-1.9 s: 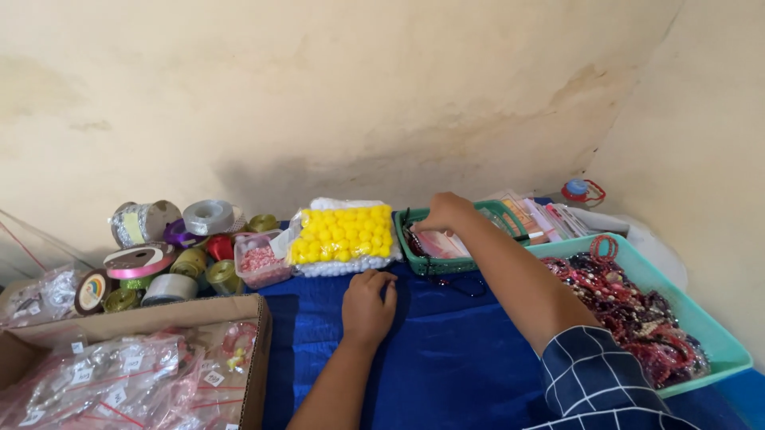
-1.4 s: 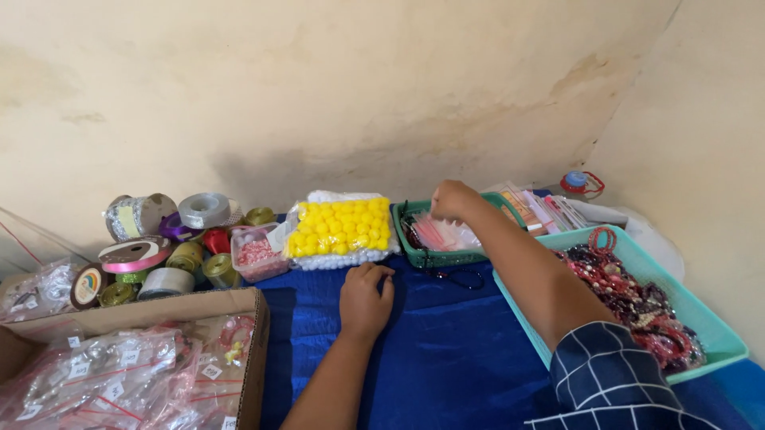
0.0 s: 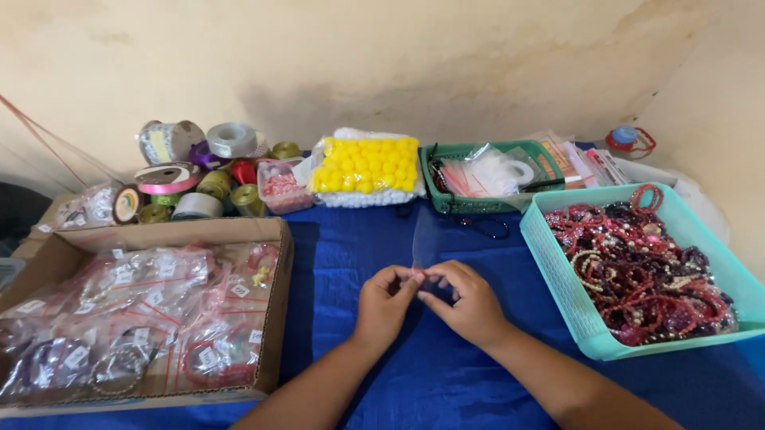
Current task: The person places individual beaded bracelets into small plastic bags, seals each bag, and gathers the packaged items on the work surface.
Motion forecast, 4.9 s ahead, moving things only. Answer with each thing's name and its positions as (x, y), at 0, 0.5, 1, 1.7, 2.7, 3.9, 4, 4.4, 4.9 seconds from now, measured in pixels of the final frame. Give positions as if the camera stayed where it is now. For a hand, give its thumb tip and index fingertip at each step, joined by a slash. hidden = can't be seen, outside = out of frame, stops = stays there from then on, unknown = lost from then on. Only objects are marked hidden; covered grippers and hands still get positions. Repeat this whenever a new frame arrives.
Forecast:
small clear zip bag: (423, 245) (407, 265) (416, 260) (422, 263) (423, 267) (432, 278) stops
left hand: (418, 277)/(420, 278) (421, 282)/(424, 278) (412, 279)/(403, 266) (413, 272)/(409, 262) (399, 262)/(403, 264) (437, 298)/(431, 260) (435, 303)/(431, 259) (432, 302)/(418, 249) (431, 302)/(420, 253)
right hand: (422, 296)/(428, 275) (436, 283)/(436, 276) (441, 291)/(434, 288) (464, 258)/(449, 255) (461, 258)/(451, 248) (433, 289)/(434, 282) (432, 292)/(433, 280) (527, 269)/(529, 242) (629, 258)/(623, 250)

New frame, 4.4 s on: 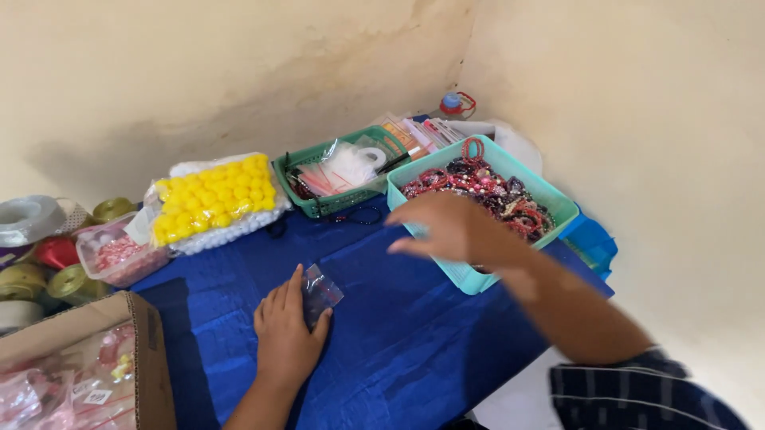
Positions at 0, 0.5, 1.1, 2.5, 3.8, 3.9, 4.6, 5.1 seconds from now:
small clear zip bag: (317, 295) (319, 291) (320, 288) (300, 286) (246, 299) stops
purple beaded bracelet: hidden hidden hidden (371, 260) (323, 283) (325, 286) (315, 284) (309, 290)
left hand: (328, 313)/(295, 266) (328, 313)/(299, 269) (328, 311)/(298, 267) (309, 308)/(275, 266) (317, 295)/(316, 284) (314, 291)/(314, 284) (309, 289)/(299, 286) (312, 292)/(307, 291)
right hand: (396, 252)/(393, 225) (485, 208)/(479, 202) (477, 171)/(470, 177) (366, 260)/(346, 222) (325, 274)/(334, 257) (324, 275)/(333, 263) (321, 291)/(317, 283) (322, 277)/(312, 267)

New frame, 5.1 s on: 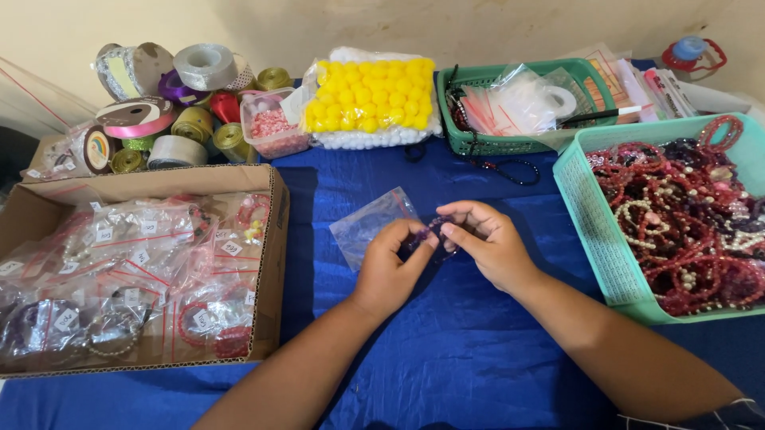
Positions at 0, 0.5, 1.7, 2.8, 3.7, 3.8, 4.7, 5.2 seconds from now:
small clear zip bag: (372, 227) (372, 227) (372, 227) (406, 225) (429, 227) (429, 228) (435, 262) (430, 239)
purple beaded bracelet: (430, 238) (419, 230) (434, 234) (460, 212) (441, 218) (439, 221) (436, 234) (431, 236)
left hand: (434, 242)/(428, 238) (401, 220)/(410, 215) (436, 245)/(435, 241) (436, 252)/(393, 190) (447, 247)/(429, 199) (446, 249)/(429, 200) (439, 232)/(427, 218) (421, 216)/(403, 208)
right hand: (448, 229)/(440, 215) (436, 258)/(441, 228) (445, 236)/(447, 224) (477, 209)/(479, 200) (459, 215)/(462, 209) (457, 219)/(459, 213) (452, 218)/(449, 217) (444, 229)/(448, 195)

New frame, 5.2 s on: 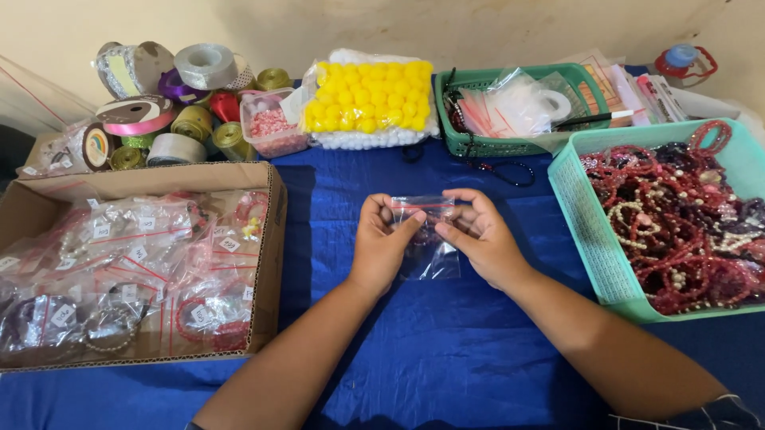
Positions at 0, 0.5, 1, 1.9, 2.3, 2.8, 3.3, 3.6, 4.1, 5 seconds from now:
small clear zip bag: (427, 238) (434, 239) (430, 227) (440, 241) (440, 252) (439, 252) (435, 245) (429, 240) (433, 244) (435, 236)
purple beaded bracelet: (428, 235) (436, 237) (433, 246) (438, 259) (439, 266) (437, 267) (430, 262) (422, 258) (429, 260) (432, 255)
left hand: (418, 215)/(401, 207) (423, 219)/(408, 196) (430, 224)/(426, 204) (419, 214)/(426, 211) (429, 224)/(433, 221) (429, 223)/(431, 224) (418, 215)/(423, 216) (409, 211)/(412, 211) (426, 220)/(419, 218) (412, 209)/(417, 210)
right hand: (441, 228)/(445, 195) (449, 218)/(450, 216) (446, 222)/(445, 219) (452, 218)/(447, 214) (444, 226)/(439, 220) (441, 225)/(438, 222) (447, 218)/(445, 217) (453, 213)/(452, 210) (452, 215)/(449, 216) (467, 202)/(448, 208)

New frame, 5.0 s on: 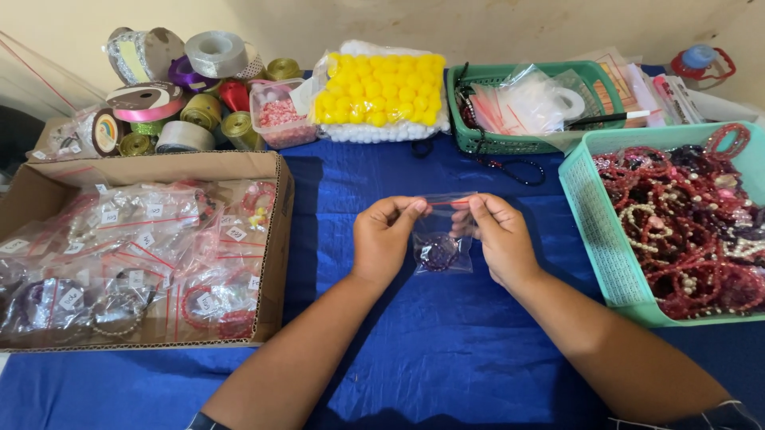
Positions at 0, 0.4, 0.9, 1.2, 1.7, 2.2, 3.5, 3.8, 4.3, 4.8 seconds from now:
small clear zip bag: (443, 233) (450, 221) (430, 192) (412, 202) (363, 188) stops
purple beaded bracelet: (440, 252) (448, 243) (430, 216) (412, 210) (372, 203) (358, 203) stops
small clear zip bag: hidden hidden hidden hidden hidden hidden hidden (529, 88) (425, 248) (422, 281)
left hand: (421, 205)/(425, 207) (442, 231)/(434, 203) (413, 202)/(387, 171) (428, 216)/(398, 177) (384, 211)/(355, 185) (445, 257)/(441, 216) (446, 273)/(449, 237) (452, 246)/(450, 215) (419, 234)/(429, 217) (424, 262)/(429, 245)
right hand: (476, 199)/(457, 206) (486, 193)/(464, 197) (453, 218)/(468, 193) (423, 202)/(423, 190) (391, 213)/(386, 192) (482, 114)/(491, 108) (554, 106)/(567, 99) (533, 109)/(546, 106) (422, 303)/(429, 284) (458, 240)/(442, 236)

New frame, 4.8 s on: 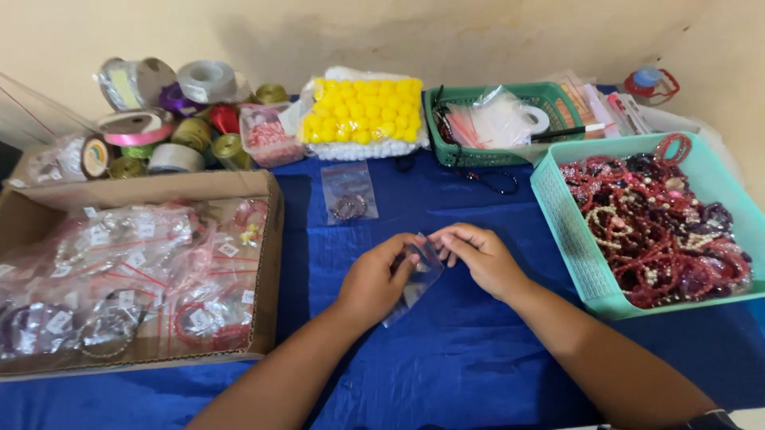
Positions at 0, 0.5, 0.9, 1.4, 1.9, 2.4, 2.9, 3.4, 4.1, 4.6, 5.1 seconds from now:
small clear zip bag: (415, 277) (418, 237) (410, 228) (412, 225) (409, 233) (413, 241) (420, 239) (420, 240) (425, 237) stops
left hand: (416, 259)/(420, 243) (416, 249)/(416, 231) (438, 264)/(433, 249) (426, 258)/(426, 249) (428, 257)/(422, 256) (421, 254)/(417, 252) (410, 242)/(389, 204) (407, 243)/(399, 218) (396, 231)/(400, 225) (390, 228)/(390, 225) (391, 228)/(393, 228)
right hand: (446, 238)/(431, 236) (444, 248)/(441, 247) (435, 262)/(441, 258) (434, 263)/(442, 259) (436, 257)/(431, 250) (453, 248)/(443, 247) (454, 238)/(448, 237) (452, 238)/(448, 233) (464, 227)/(457, 218) (459, 231)/(455, 210) (466, 226)/(461, 213)

